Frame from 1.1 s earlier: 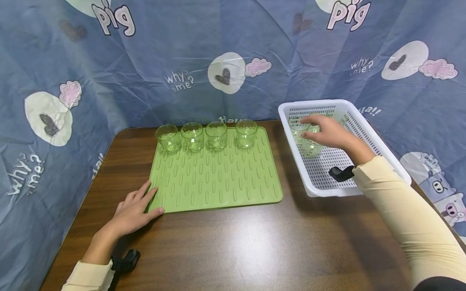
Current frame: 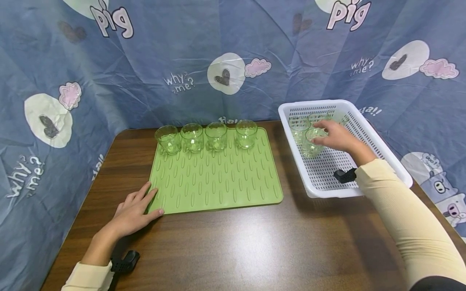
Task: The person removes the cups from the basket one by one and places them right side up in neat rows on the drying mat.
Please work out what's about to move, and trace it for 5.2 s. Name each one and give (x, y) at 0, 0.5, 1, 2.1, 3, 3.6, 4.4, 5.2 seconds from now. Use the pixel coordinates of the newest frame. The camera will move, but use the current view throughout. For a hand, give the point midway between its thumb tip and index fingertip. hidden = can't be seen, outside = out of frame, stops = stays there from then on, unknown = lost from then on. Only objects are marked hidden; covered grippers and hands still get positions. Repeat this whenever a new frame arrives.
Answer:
clear green glass cup: (314, 141) (314, 140) (312, 144) (313, 144) (319, 131) (314, 130) (293, 122) (258, 121)
right hand: (305, 133) (306, 132) (304, 140) (306, 142) (309, 127) (304, 125) (282, 118) (247, 119)

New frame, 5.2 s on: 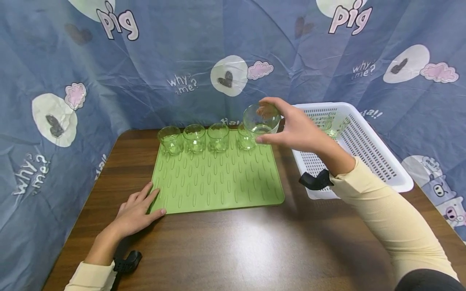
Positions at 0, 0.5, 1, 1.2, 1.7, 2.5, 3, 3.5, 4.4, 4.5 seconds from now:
clear green glass cup: (261, 123) (229, 133) (206, 141) (200, 143) (195, 144) (192, 148) (175, 156) (166, 168) (164, 174) (164, 174)
right hand: (250, 121) (219, 130) (199, 141) (191, 143) (186, 142) (181, 144) (164, 151) (156, 163) (154, 169) (154, 168)

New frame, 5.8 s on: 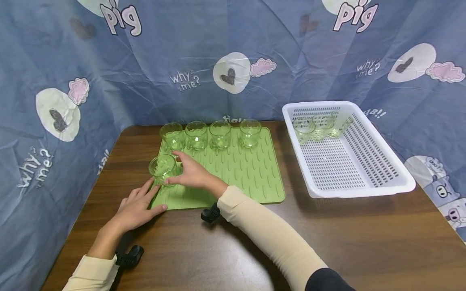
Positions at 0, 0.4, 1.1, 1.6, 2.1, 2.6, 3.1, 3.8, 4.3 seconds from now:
right hand: (162, 165) (166, 170) (193, 180) (210, 173) (253, 149) (284, 132) (297, 122) (301, 121) (305, 118)

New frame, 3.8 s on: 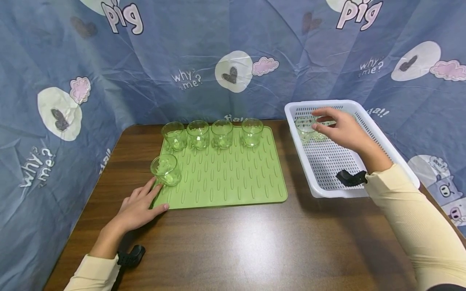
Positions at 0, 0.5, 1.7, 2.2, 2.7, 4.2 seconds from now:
clear green glass cup: (341, 123) (341, 123) (341, 123) (338, 123) (337, 123) (336, 133)
right hand: (304, 120) (308, 117) (333, 111) (332, 114) (336, 114) (331, 125)

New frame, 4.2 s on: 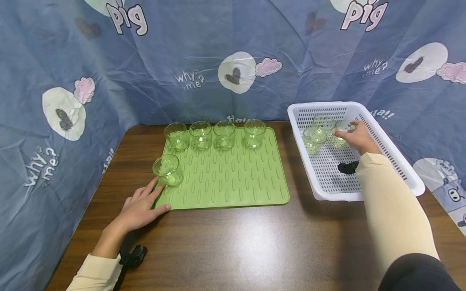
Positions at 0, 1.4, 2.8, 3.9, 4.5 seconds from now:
clear green glass cup: (340, 134) (350, 132) (336, 113) (250, 140) (215, 154)
right hand: (334, 127) (342, 123) (319, 111) (235, 143) (201, 155)

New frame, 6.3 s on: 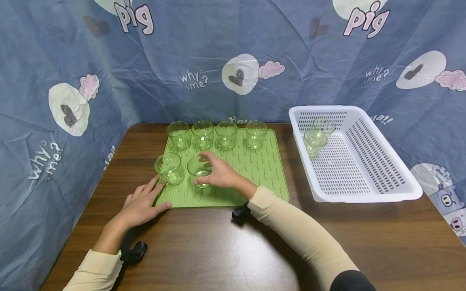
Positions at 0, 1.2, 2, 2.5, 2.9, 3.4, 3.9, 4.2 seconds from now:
right hand: (190, 167) (191, 163) (207, 160) (220, 152) (248, 128) (298, 111) (310, 113) (313, 117)

